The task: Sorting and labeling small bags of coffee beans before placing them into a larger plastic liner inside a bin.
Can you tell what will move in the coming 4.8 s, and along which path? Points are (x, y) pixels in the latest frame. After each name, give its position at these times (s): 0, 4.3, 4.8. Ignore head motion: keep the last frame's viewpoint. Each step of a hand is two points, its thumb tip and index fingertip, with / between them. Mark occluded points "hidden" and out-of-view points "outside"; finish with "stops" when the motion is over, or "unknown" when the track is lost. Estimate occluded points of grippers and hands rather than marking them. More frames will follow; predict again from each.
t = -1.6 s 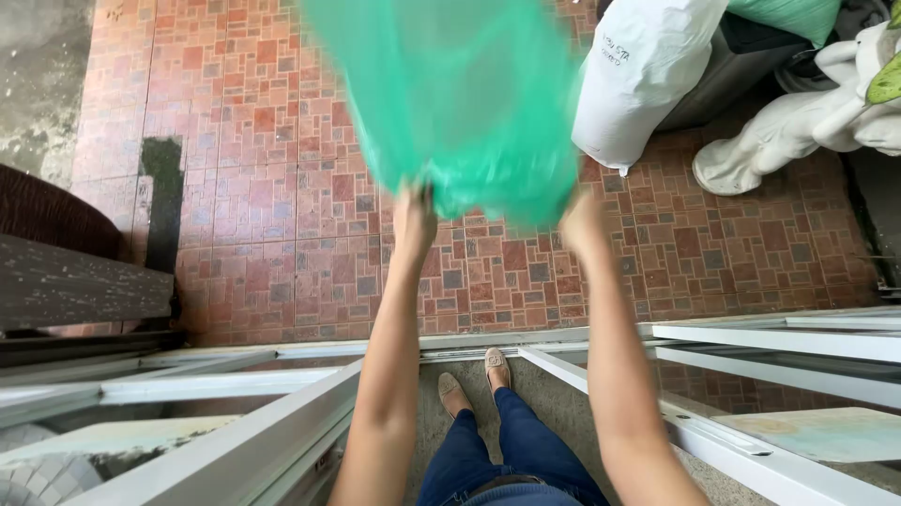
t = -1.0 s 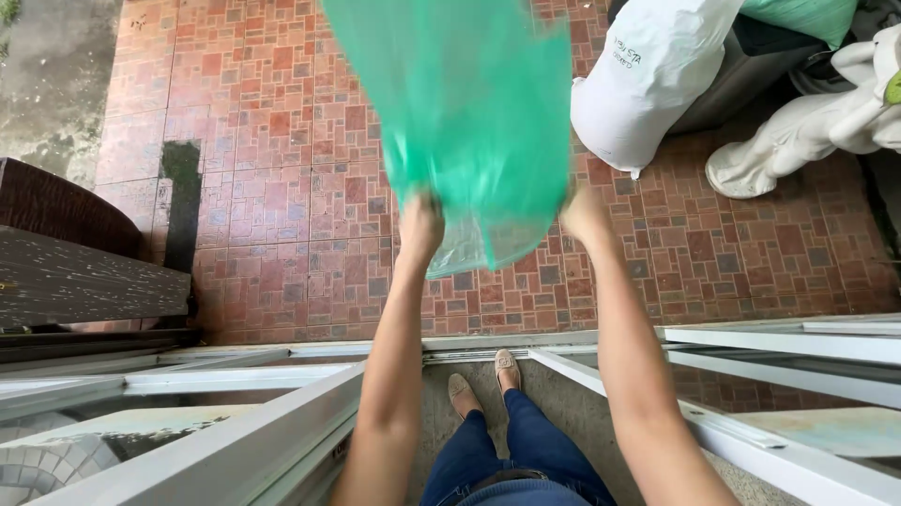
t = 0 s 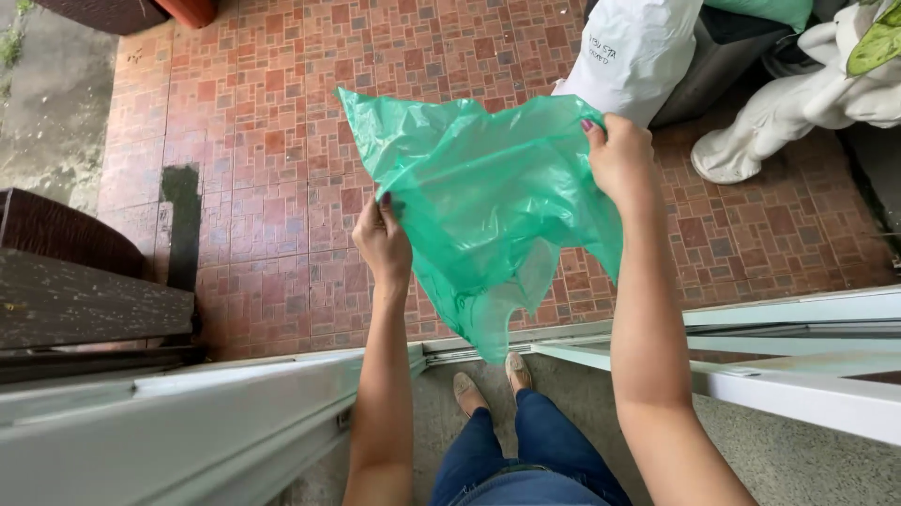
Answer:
large green plastic liner: (486, 197) outside outside
left hand: (384, 194)/(399, 201) outside outside

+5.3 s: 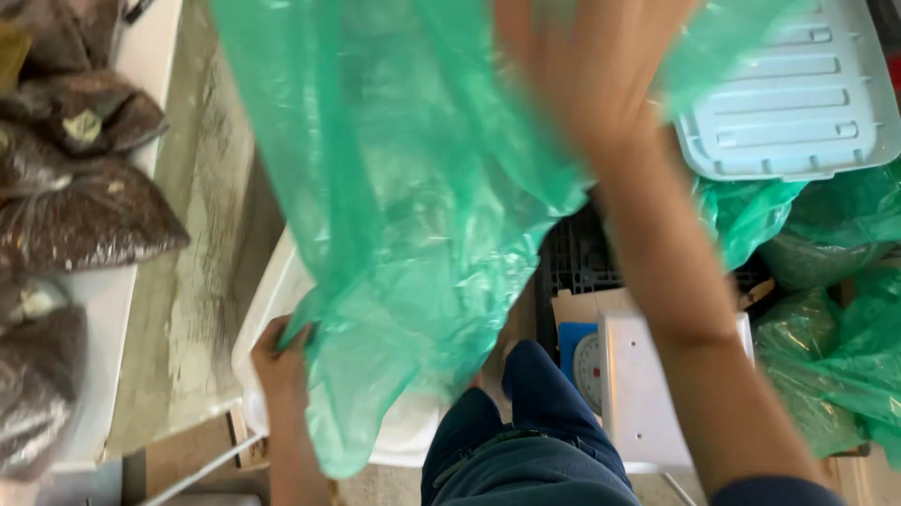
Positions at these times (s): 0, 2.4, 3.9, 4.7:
large green plastic liner: (415, 197) hidden (298, 175) (298, 175)

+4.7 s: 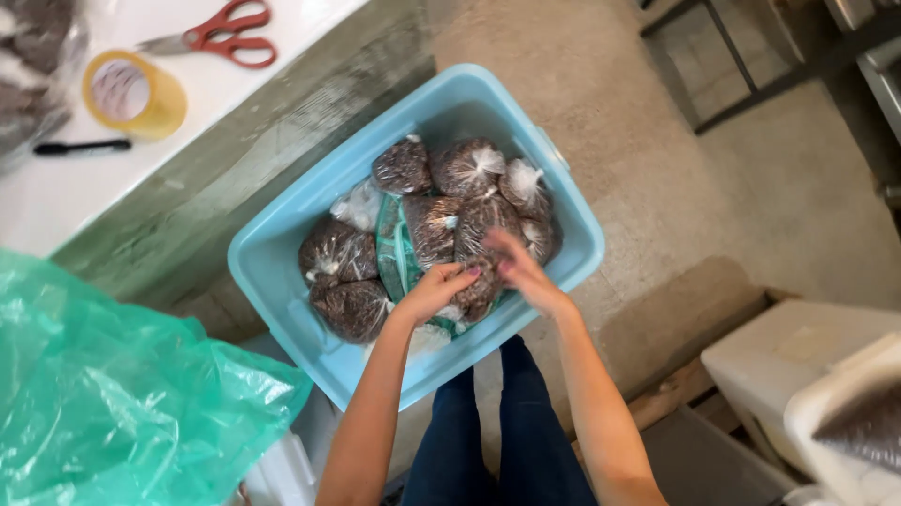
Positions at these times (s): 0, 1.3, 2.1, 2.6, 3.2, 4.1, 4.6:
small bag of brown beans: (476, 287) outside hidden hidden hidden (900, 482) (900, 482)
small bag of dark beans: (489, 224) (489, 224) (489, 224) (469, 239) (518, 300) (658, 371) (882, 484)
left hand: (481, 268)/(485, 269) (629, 396)/(631, 378) (440, 306)/(440, 305) (445, 242)/(427, 231) (499, 262)/(493, 271) (646, 323)/(652, 334) (727, 437)/(725, 413)
right hand: (494, 261)/(495, 229) outside (500, 229)/(515, 225) (482, 242)/(487, 231) (556, 269)/(542, 273) (700, 385)/(704, 363) outside

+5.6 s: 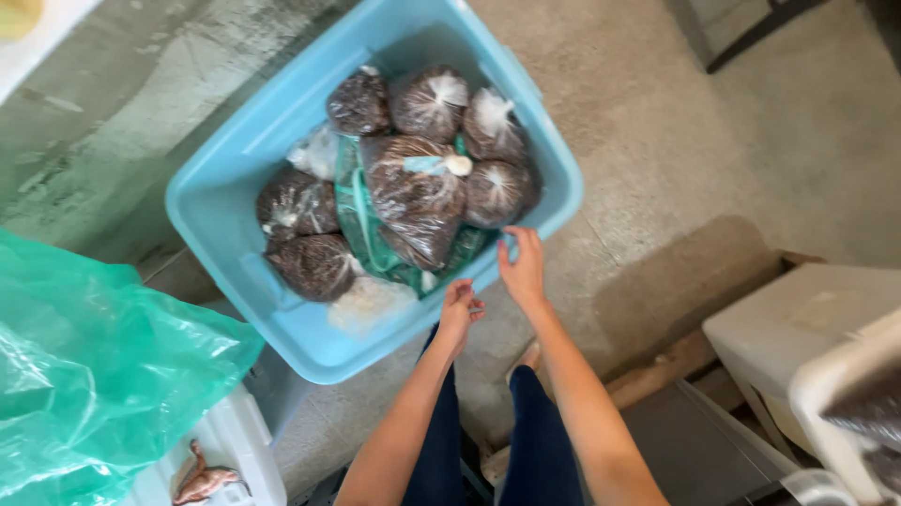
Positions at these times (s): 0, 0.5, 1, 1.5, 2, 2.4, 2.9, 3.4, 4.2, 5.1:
bean bag with blue label: (418, 197) (415, 198) (398, 204) stops
left hand: (469, 289)/(472, 282) (378, 236)/(385, 236) (396, 225)/(393, 232) (401, 218)/(399, 219) (399, 207)/(397, 213) (407, 205)/(400, 204) (401, 198)/(398, 203) (402, 202)/(402, 204) (402, 203)/(393, 204) (410, 211)/(397, 214)
right hand: (504, 243)/(509, 229) (433, 180)/(438, 170) (400, 230)/(391, 214) (401, 209)/(399, 201) (409, 198)/(410, 195) (408, 195)/(404, 195) (404, 206)/(403, 202) (402, 197)/(406, 192) (418, 197)/(417, 194) (417, 197)/(410, 183)

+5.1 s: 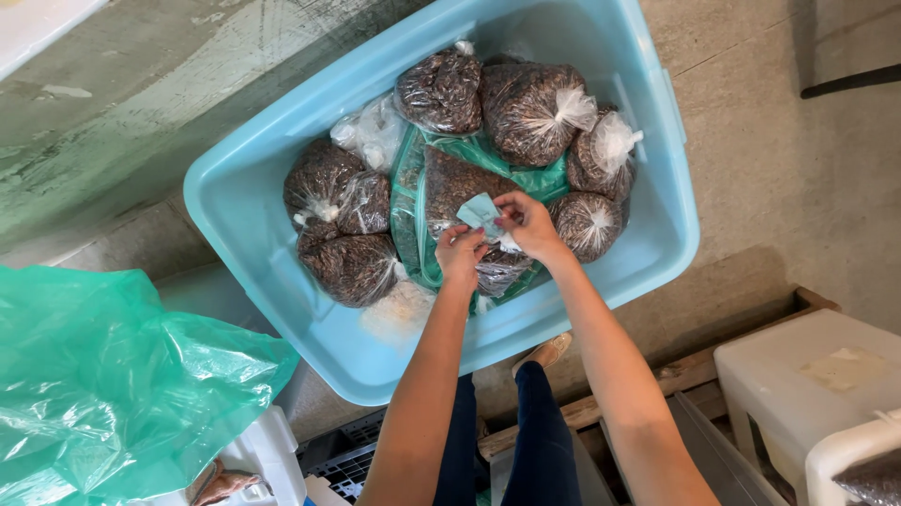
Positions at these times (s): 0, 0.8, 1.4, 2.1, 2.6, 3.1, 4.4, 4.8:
left hand: (483, 229)/(466, 228) (480, 232)/(464, 229) (494, 225)/(478, 227) (485, 204)/(473, 216) (479, 208)/(463, 218) (486, 210)/(462, 217) (483, 221)/(465, 227) (491, 228)/(483, 236)
right hand: (500, 221)/(494, 202) (497, 220)/(494, 215) (508, 206)/(503, 198) (501, 211)/(504, 207) (492, 214)/(499, 207) (501, 208)/(501, 205) (499, 210)/(501, 206) (539, 204)/(548, 208)

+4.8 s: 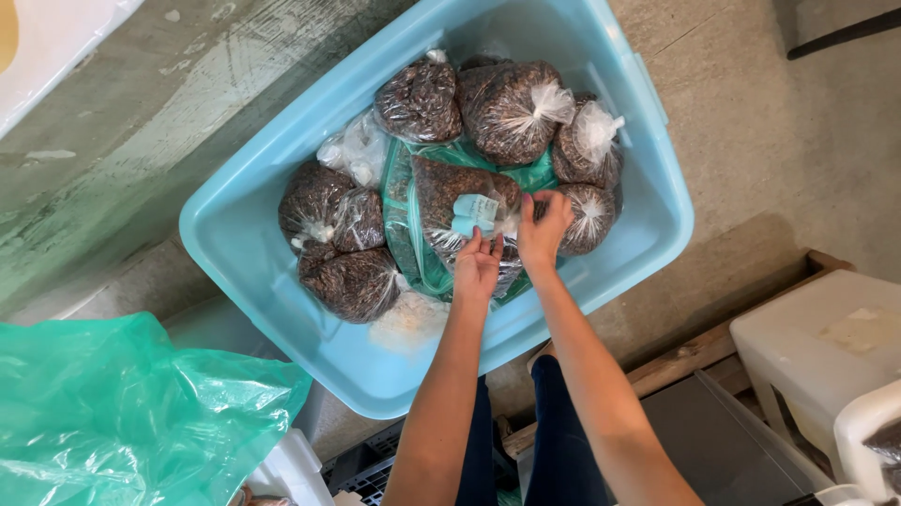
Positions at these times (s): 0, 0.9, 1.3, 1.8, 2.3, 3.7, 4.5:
bean bag with blue label: (467, 215) (455, 219) (410, 282) hidden hidden outside outside
left hand: (479, 225)/(472, 235) (415, 197)/(411, 207) (376, 292)/(402, 268) (354, 235)/(338, 207) (434, 280)/(419, 268) outside outside
right hand: (523, 196)/(533, 199) (460, 229)/(484, 219) (416, 324)/(425, 317) unknown

